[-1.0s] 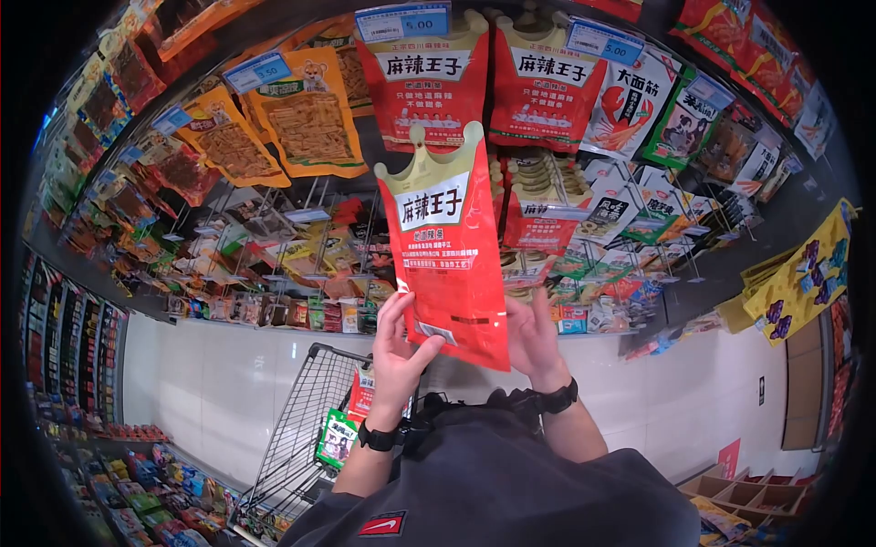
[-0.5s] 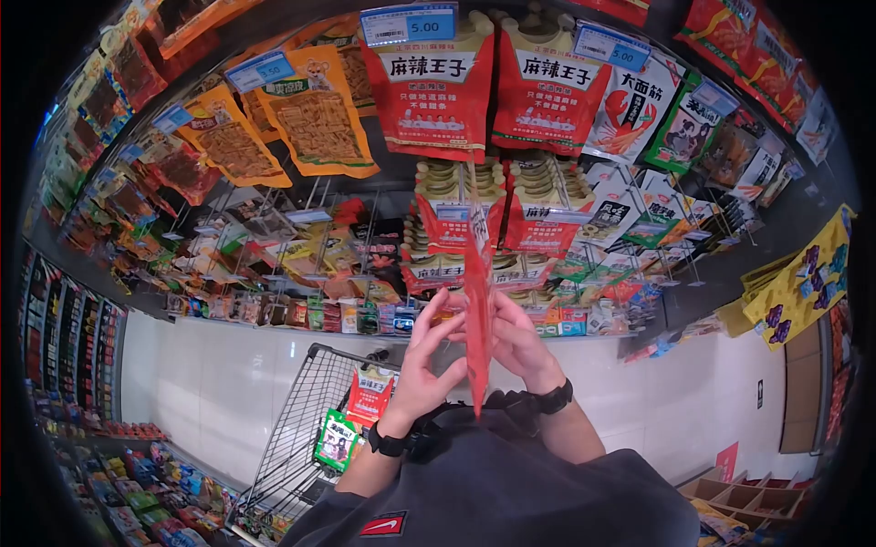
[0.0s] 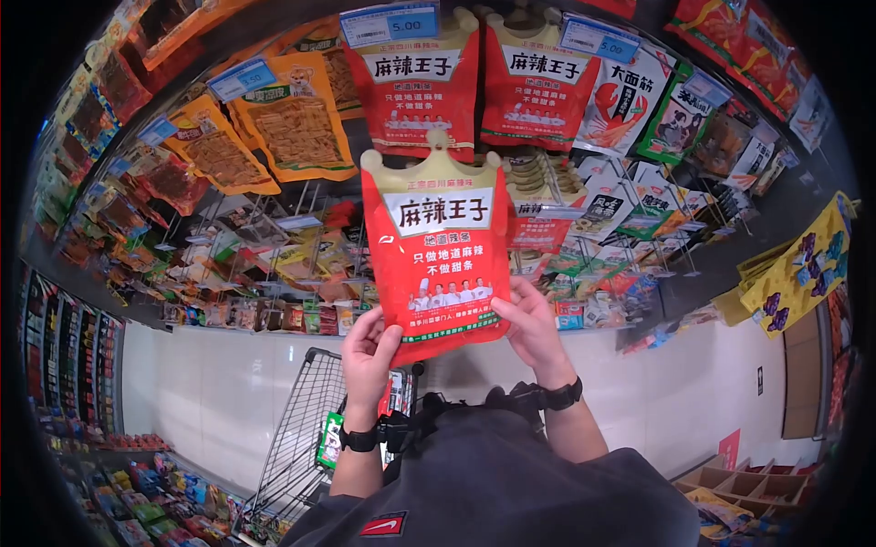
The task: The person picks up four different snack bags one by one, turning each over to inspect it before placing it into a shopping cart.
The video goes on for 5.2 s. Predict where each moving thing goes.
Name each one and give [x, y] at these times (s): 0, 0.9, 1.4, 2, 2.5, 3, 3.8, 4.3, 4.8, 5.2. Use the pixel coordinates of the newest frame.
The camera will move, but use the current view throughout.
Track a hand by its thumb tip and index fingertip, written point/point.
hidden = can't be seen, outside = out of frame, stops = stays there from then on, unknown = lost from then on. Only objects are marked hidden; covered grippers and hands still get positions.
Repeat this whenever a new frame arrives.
red snack bag with gold crown top: [438, 253] [459, 304] [436, 306] [448, 292] [470, 282] [511, 304] [331, 401] [256, 493] [288, 457] [311, 418]
left hand: [393, 324]/[390, 303] [416, 310]/[414, 294] [404, 313]/[399, 299] [409, 325]/[408, 303] [399, 332]/[418, 296] [436, 336]/[445, 308] [339, 460]/[324, 431] [270, 510]/[259, 496] [316, 470]/[299, 464] [326, 434]/[320, 434]
right hand: [502, 299]/[499, 278] [511, 311]/[510, 297] [489, 304]/[489, 290] [516, 306]/[511, 280] [535, 311]/[517, 280] [550, 321]/[534, 295] [406, 403]/[388, 385] [292, 443]/[284, 409] [322, 424]/[320, 417] [359, 400]/[362, 396]

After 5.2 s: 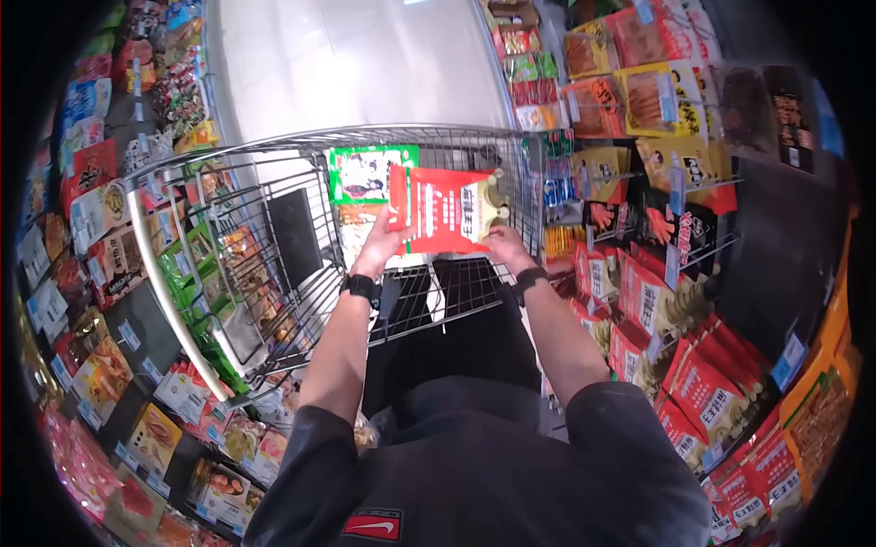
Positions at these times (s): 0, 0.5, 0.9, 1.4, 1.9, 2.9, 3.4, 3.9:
red snack bag with gold crown top: [443, 211] [455, 166] [459, 159] [467, 165] stops
wire shopping cart: [342, 246] [342, 246] [342, 246] [342, 246] [331, 251] [332, 220] [326, 169] [320, 120]
left hand: [415, 228]/[402, 201] [426, 200]/[418, 175] [428, 195]/[422, 167] [445, 204]/[453, 191] [388, 384]/[390, 370] [338, 352]/[320, 348] [330, 310]/[307, 312] [310, 250]/[290, 254]
right hand: [481, 240]/[483, 234] [495, 192]/[495, 184] [488, 192]/[498, 180] [463, 230]/[464, 215] [448, 323]/[449, 315] [456, 329]/[494, 288] [482, 292]/[492, 249] [470, 273]/[478, 247]

